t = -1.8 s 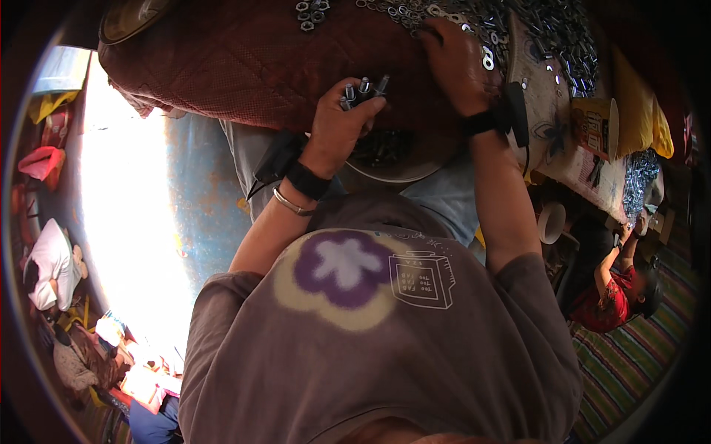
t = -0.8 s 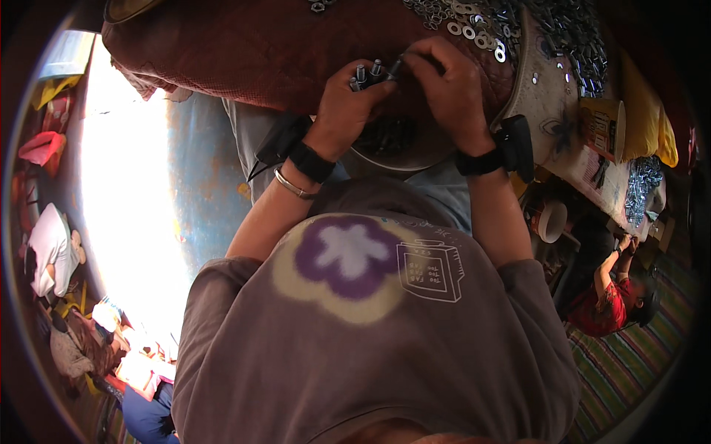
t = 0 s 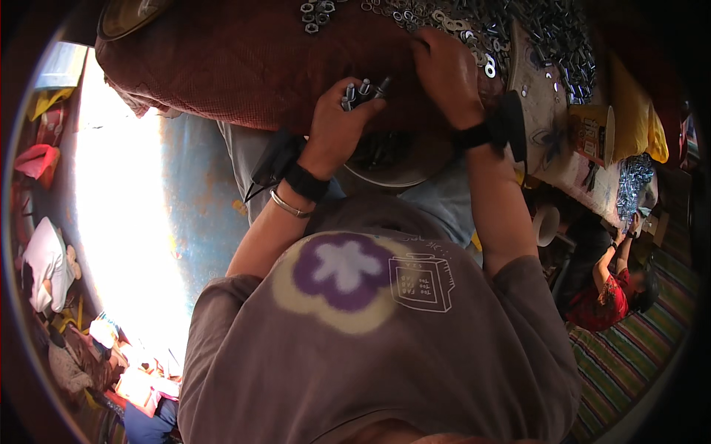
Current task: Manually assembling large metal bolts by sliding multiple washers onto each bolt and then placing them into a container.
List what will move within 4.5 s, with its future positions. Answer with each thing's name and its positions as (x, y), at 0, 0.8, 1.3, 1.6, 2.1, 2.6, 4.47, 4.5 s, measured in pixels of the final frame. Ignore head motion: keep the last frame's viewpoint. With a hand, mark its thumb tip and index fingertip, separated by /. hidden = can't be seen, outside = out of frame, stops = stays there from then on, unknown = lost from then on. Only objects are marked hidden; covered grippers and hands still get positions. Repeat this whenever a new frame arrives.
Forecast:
bunch of steel bolts: (362, 92) (358, 94) (355, 92) (359, 97) (364, 101) (369, 106) (376, 109) (364, 106)
small steel washer: hidden (408, 42) (407, 53) (387, 81) hidden hidden hidden hidden
left hand: (381, 104)/(375, 98) (378, 104)/(372, 100) (374, 104)/(368, 96) (380, 109)/(375, 97) (377, 111)/(373, 102) (370, 117)/(376, 105) (388, 118)/(387, 112) (384, 117)/(381, 111)
right hand: (415, 43)/(418, 37) (408, 48)/(418, 41) (408, 58)/(413, 52) (394, 88)/(394, 79) (391, 92)/(395, 79) (392, 99)/(399, 96) (397, 141)/(404, 99) (400, 147)/(404, 103)

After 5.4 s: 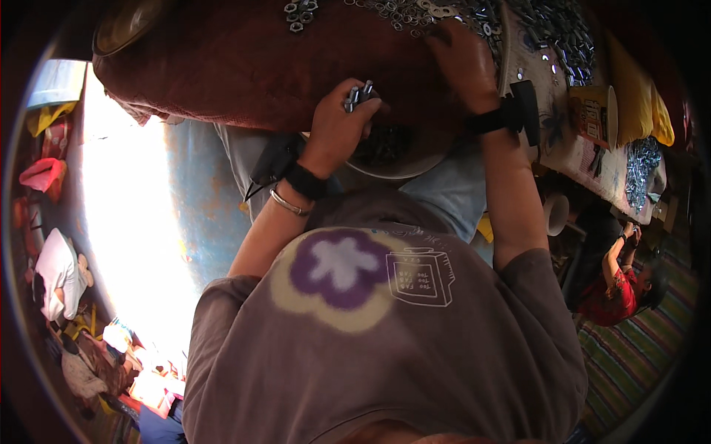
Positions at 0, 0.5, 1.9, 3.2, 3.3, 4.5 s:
bunch of steel bolts: (359, 97) (365, 102) (338, 89) (314, 79) (314, 80) (339, 98)
left hand: (376, 103)/(376, 97) (381, 109)/(382, 102) (365, 92)/(366, 84) (339, 78)/(339, 73) (339, 79)/(340, 74) (367, 104)/(364, 96)
right hand: (430, 38)/(439, 26) (380, 96)/(386, 85) (373, 79)/(374, 75) (355, 32)/(353, 17) (356, 33)/(355, 19) (382, 78)/(377, 68)

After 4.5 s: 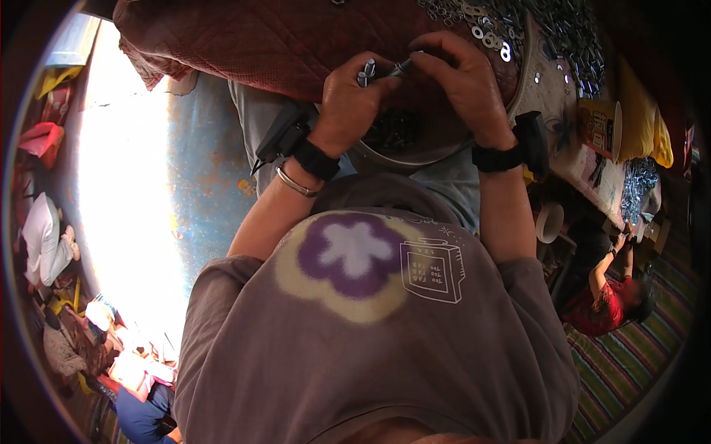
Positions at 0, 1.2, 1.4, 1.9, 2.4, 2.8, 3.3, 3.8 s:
bunch of steel bolts: (370, 73) (379, 80) (384, 80) (365, 68) (384, 85) (391, 80) (396, 86) (397, 91)
left hand: (397, 83)/(394, 76) (399, 88)/(397, 80) (401, 87)/(399, 78) (394, 77)/(390, 71) (407, 89)/(407, 82) (412, 89)/(411, 87) (413, 99)/(412, 95) (417, 103)/(415, 99)
right hand: (419, 58)/(413, 49) (411, 67)/(420, 69) (413, 66)/(421, 68) (454, 75)/(449, 49) (479, 39)/(485, 34) (464, 39)/(469, 36) (415, 81)/(414, 77) (410, 80)/(409, 74)

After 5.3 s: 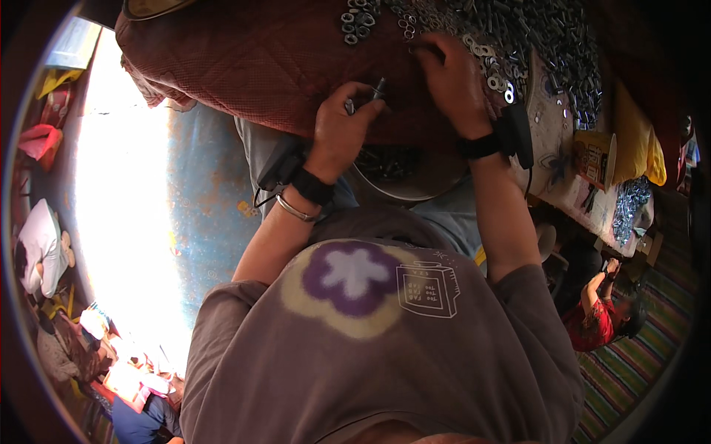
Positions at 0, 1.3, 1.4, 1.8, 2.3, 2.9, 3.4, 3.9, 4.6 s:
bunch of steel bolts: (364, 98) (357, 94) (356, 94) (359, 93) (363, 96) (387, 113) (399, 119) (397, 113) (399, 125)
steel hex nut: hidden hidden hidden (410, 53) (390, 80) (407, 109) (428, 111) (421, 104) hidden
left hand: (380, 105)/(377, 96) (375, 101)/(371, 93) (373, 102)/(367, 93) (375, 101)/(372, 95) (378, 103)/(374, 96) (388, 120)/(394, 109) (405, 129)/(407, 116) (412, 128)/(404, 119) (411, 131)/(414, 135)
right hand: (421, 52)/(424, 40) (358, 41)/(379, 33) (360, 35)/(381, 29) (408, 58)/(416, 45) (393, 89)/(393, 75) (412, 102)/(423, 104) (440, 96)/(431, 94) (480, 135)/(472, 101) (482, 88)/(490, 79)

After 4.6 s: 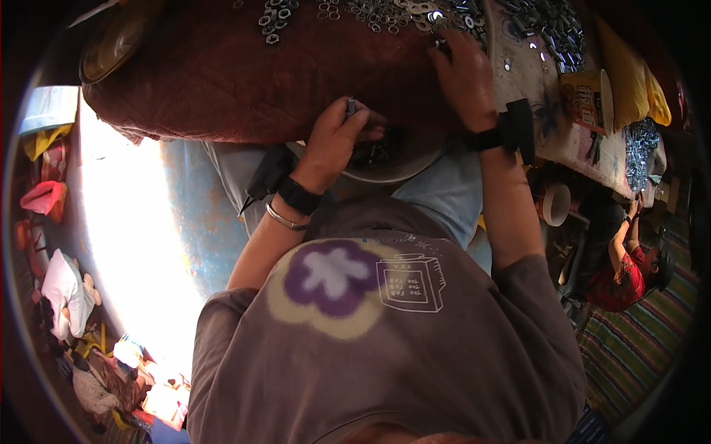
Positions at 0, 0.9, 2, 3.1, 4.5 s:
bunch of steel bolts: (351, 108) (360, 110) (349, 88) (311, 78) (373, 110)
left hand: (364, 110)/(370, 114) (371, 116)/(370, 103) (350, 98)/(348, 89) (312, 93)/(310, 87) (367, 120)/(367, 111)
right hand: (433, 48)/(441, 36) (362, 104)/(369, 100) (351, 80)/(353, 76) (310, 71)/(309, 61) (390, 104)/(381, 92)

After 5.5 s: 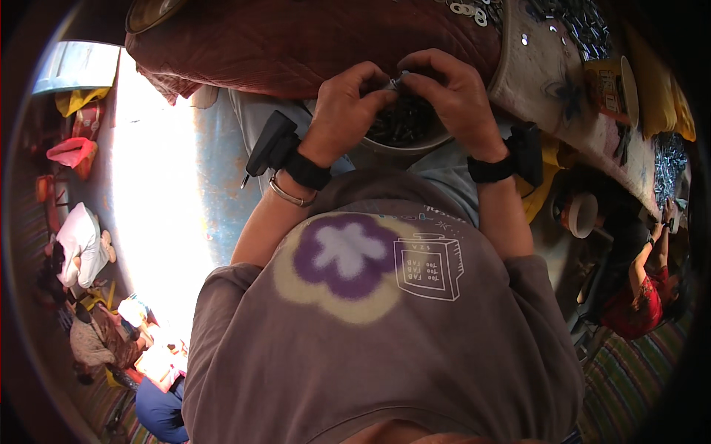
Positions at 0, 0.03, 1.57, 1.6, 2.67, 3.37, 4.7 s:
left hand: (390, 95)/(386, 87) (390, 95)/(388, 87) (396, 104)/(392, 83) (397, 105)/(394, 82) outside outside outside
right hand: (408, 80)/(406, 71) (409, 79)/(407, 70) (501, 28)/(507, 27) (501, 26)/(507, 26) (504, 31)/(508, 32) (503, 36)/(507, 35) (510, 42)/(515, 39)

